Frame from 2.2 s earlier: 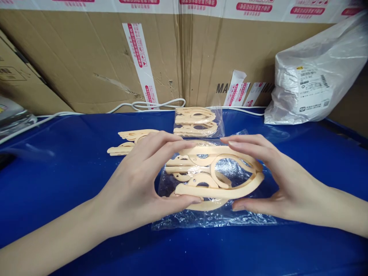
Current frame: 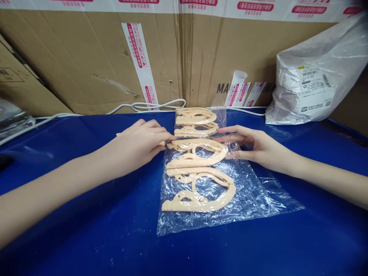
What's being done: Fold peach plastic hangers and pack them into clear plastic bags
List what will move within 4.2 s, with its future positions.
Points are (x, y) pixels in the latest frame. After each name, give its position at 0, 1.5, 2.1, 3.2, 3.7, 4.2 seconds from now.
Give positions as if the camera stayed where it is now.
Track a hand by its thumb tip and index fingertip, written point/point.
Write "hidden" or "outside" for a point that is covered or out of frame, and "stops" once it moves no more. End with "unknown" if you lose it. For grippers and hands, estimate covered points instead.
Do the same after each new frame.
peach folding hanger: hidden (142, 141) (140, 122) (221, 156) (221, 158) (218, 158)
left hand: (166, 142)/(173, 143) (126, 148)/(130, 129) (129, 131)/(123, 109) (203, 182)/(209, 131) (203, 181)/(207, 133) (197, 177)/(205, 134)
right hand: (224, 156)/(215, 133) (220, 157)/(215, 137) (255, 124)/(249, 102) (242, 150)/(235, 133) (243, 152)/(237, 133) (242, 170)/(231, 122)

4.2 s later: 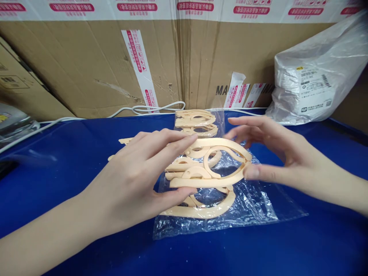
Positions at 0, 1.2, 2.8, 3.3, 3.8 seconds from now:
peach folding hanger: (210, 163) (276, 180) (198, 197) (196, 197) (198, 204)
clear plastic bag: (230, 199) (223, 191) (215, 187) (214, 186) (222, 187)
left hand: (191, 181)/(198, 139) (153, 206)/(150, 204) unknown
right hand: (236, 174)/(225, 126) (279, 201)/(254, 146) (236, 207)/(220, 172) (235, 207)/(219, 173) (248, 168)/(236, 164)

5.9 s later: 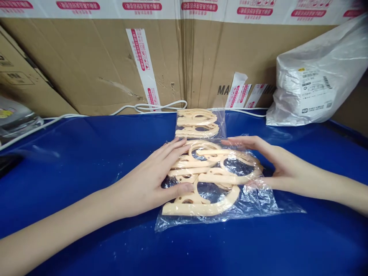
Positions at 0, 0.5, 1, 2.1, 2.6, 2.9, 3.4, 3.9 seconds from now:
peach folding hanger: (229, 166) (208, 167) (198, 167) hidden hidden hidden hidden hidden
clear plastic bag: (225, 186) (223, 185) (223, 186) (241, 186) (224, 191) (225, 194) (220, 194) (209, 177)
left hand: (197, 188)/(193, 146) (194, 181)/(199, 153) (195, 179)/(201, 153) (250, 206)/(254, 167) (256, 206)/(265, 204) (253, 184)/(265, 182) (241, 184)/(246, 185) (238, 231)/(243, 211)
right hand: (244, 187)/(228, 143) (236, 177)/(223, 140) (228, 171)/(222, 144) (247, 134)/(237, 119) (225, 156)/(206, 129) (219, 163)/(206, 138) (213, 152)/(200, 150) (213, 171)/(190, 162)

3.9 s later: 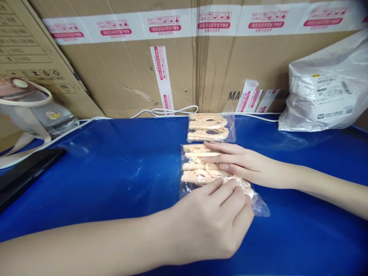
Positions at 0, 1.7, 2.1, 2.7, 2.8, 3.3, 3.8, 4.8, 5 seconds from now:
clear plastic bag: (219, 172) (265, 114) (219, 120) (212, 120) (209, 120) (206, 119) (218, 119) stops
left hand: (243, 215)/(248, 201) (183, 111)/(179, 105) (196, 111)/(198, 115) (197, 120)/(194, 117) (199, 120)/(195, 114) (204, 121)/(196, 108) (210, 177)/(204, 150) (209, 178)/(206, 153) (208, 176)/(204, 151)
right hand: (222, 168)/(202, 160) (268, 102)/(260, 113) (223, 108)/(220, 117) (216, 108)/(222, 96) (214, 107)/(218, 97) (206, 115)/(208, 106) (219, 178)/(211, 151) (222, 179)/(213, 153) (222, 178)/(213, 152)

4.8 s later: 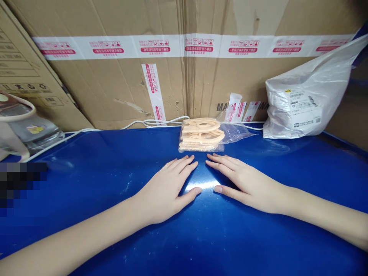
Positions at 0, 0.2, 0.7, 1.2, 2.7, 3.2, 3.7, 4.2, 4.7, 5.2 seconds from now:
clear plastic bag: (209, 131) (209, 131) (209, 130) (206, 127) (234, 157) (271, 162) (327, 169) (327, 169) (327, 169) hidden
clear bag of peach hangers: (201, 146) (201, 146) (201, 146) (201, 146) (201, 146) (201, 146) (201, 146) (202, 137) (207, 134) (209, 174)
left hand: (202, 189)/(198, 164) (201, 187)/(196, 162) (186, 132)/(183, 126) (196, 115)/(196, 117) (209, 146)/(209, 127) (204, 158)/(206, 145) (169, 145)/(170, 141) (188, 123)/(186, 125) (180, 118)/(190, 121) (169, 154)/(176, 154)
right hand: (214, 190)/(205, 163) (214, 189)/(206, 163) (228, 119)/(232, 127) (210, 114)/(207, 122) (248, 136)/(250, 122) unknown

